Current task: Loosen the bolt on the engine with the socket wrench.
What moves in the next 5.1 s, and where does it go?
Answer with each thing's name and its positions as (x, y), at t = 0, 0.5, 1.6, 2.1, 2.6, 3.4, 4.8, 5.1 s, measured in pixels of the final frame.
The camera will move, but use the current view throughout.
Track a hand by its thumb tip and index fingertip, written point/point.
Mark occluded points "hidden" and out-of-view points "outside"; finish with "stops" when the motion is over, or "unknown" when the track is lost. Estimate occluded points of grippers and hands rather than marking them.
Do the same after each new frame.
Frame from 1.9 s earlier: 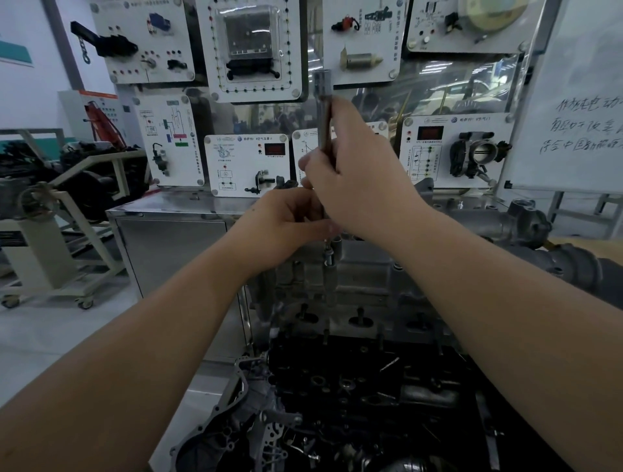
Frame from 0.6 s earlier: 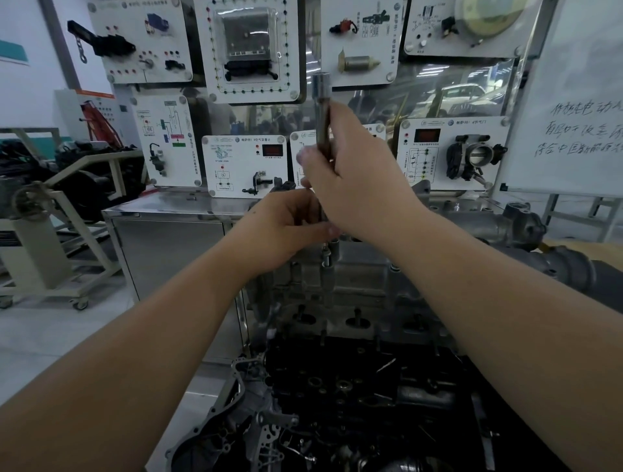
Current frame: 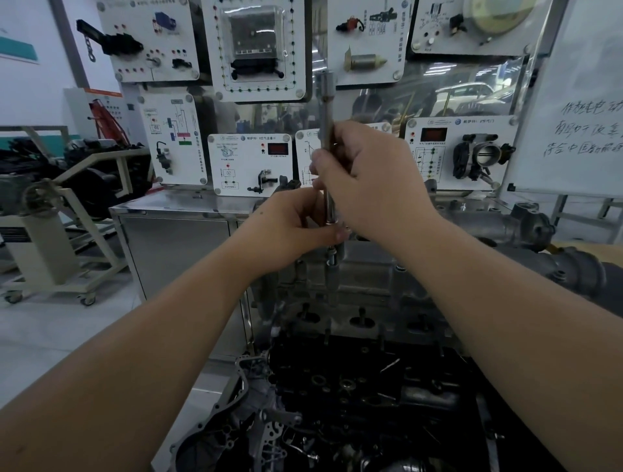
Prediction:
right hand: (320, 146)/(319, 151) (322, 141)/(316, 145) (313, 144)/(316, 111) (314, 138)/(317, 148) (319, 147)/(318, 140) (315, 144)/(315, 151) (328, 130)/(325, 132) (314, 142)/(310, 135)

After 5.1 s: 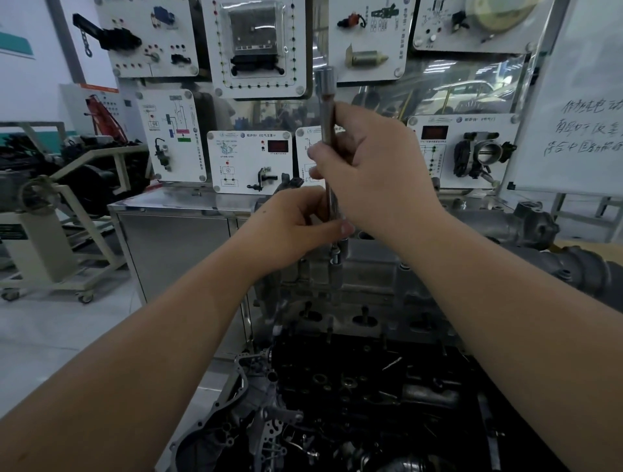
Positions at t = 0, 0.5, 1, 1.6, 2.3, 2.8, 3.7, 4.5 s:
steel socket wrench extension bar: (330, 162) (338, 160) (333, 160) (333, 160) (336, 159) (339, 159) (333, 160) (388, 163)
left hand: (348, 224)/(339, 220) (342, 224)/(344, 219) (343, 222)/(346, 222) (341, 221)/(332, 216) (337, 222)/(337, 221) (335, 219)/(339, 220) (351, 244)/(342, 229) (343, 242)/(341, 234)
right hand: (320, 139)/(315, 131) (320, 140)/(319, 144) (323, 143)/(317, 135) (319, 147)/(320, 138) (328, 141)/(325, 138) (331, 149)/(330, 122) (323, 155)/(322, 150) (378, 155)/(376, 150)

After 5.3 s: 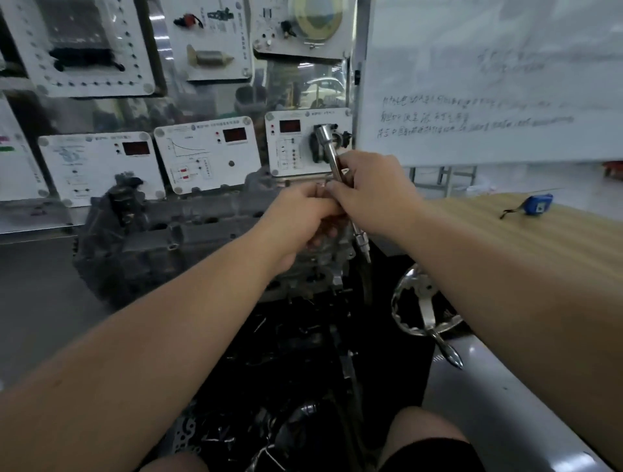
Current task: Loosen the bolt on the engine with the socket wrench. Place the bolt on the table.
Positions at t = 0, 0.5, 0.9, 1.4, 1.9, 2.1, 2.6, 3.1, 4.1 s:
steel socket wrench extension bar: (344, 192) (517, 207) outside outside outside outside (427, 189) (230, 156) (211, 166)
left hand: (340, 209)/(338, 206) (524, 244)/(501, 234) outside outside outside outside (448, 215)/(435, 235) (241, 194)/(233, 214) (235, 210)/(236, 211)
right hand: (327, 179)/(337, 185) (508, 196)/(517, 202) outside outside outside outside (414, 176)/(425, 181) (220, 147)/(223, 153) (196, 158)/(185, 154)

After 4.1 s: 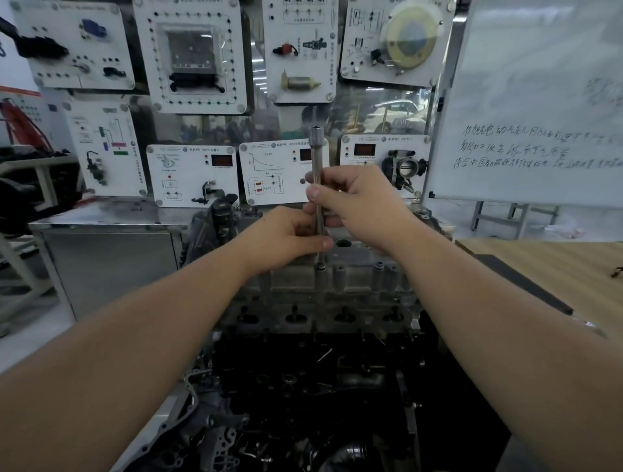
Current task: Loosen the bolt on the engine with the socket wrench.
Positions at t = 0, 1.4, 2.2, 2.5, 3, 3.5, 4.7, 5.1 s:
right hand: (309, 188)/(302, 185) (320, 203)/(320, 189) (322, 203)/(325, 178) (313, 205)/(315, 195) (316, 203)/(315, 196) (311, 206)/(311, 204) (317, 204)/(321, 173) (311, 205)/(309, 195)

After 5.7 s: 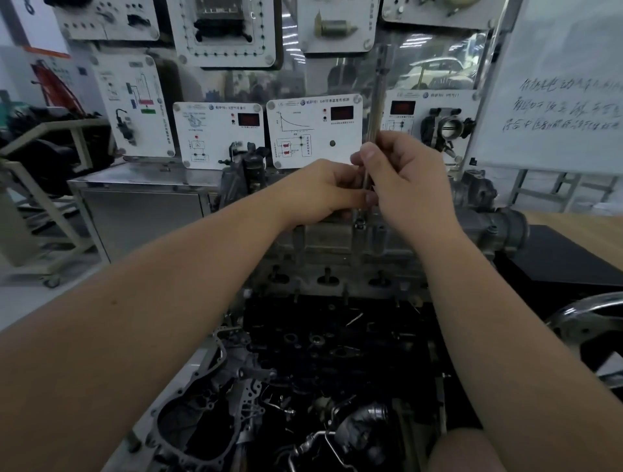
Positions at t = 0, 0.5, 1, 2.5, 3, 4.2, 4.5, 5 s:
left hand: (371, 199)/(363, 207) (373, 189)/(361, 204) (363, 247)/(364, 201) (340, 262)/(344, 216) (372, 200)/(372, 200) (383, 185)/(378, 197) (374, 189)/(379, 196) (373, 193)/(376, 194)
right hand: (366, 144)/(358, 143) (369, 136)/(374, 118) (354, 140)/(351, 132) (370, 144)/(360, 132) (357, 148)/(349, 132) (350, 126)/(350, 100) (364, 119)/(355, 118) (371, 120)/(361, 105)

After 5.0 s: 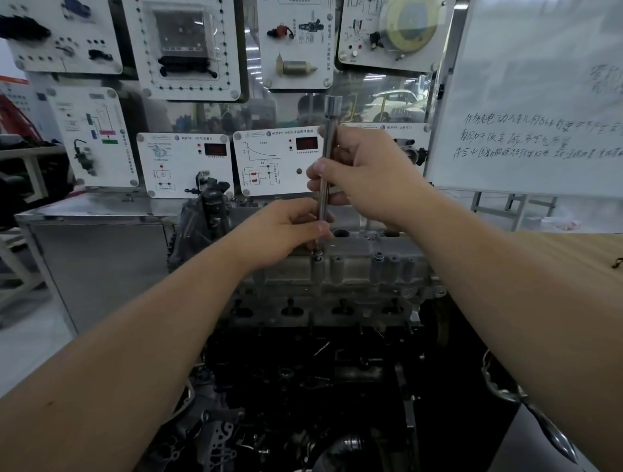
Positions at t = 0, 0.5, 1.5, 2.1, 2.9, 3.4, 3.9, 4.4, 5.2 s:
left hand: (326, 227)/(331, 227) (325, 226)/(328, 229) (326, 222)/(326, 227) (333, 225)/(321, 233) (326, 219)/(327, 227) (331, 216)/(332, 222) (331, 219)/(337, 216) (334, 218)/(342, 221) (329, 222)/(339, 227)
right hand: (319, 161)/(307, 149) (314, 164)/(303, 156) (315, 159)/(302, 150) (312, 161)/(304, 131) (312, 170)/(306, 168) (312, 185)/(307, 174) (313, 172)/(308, 169) (315, 173)/(308, 185) (308, 175)/(304, 169)

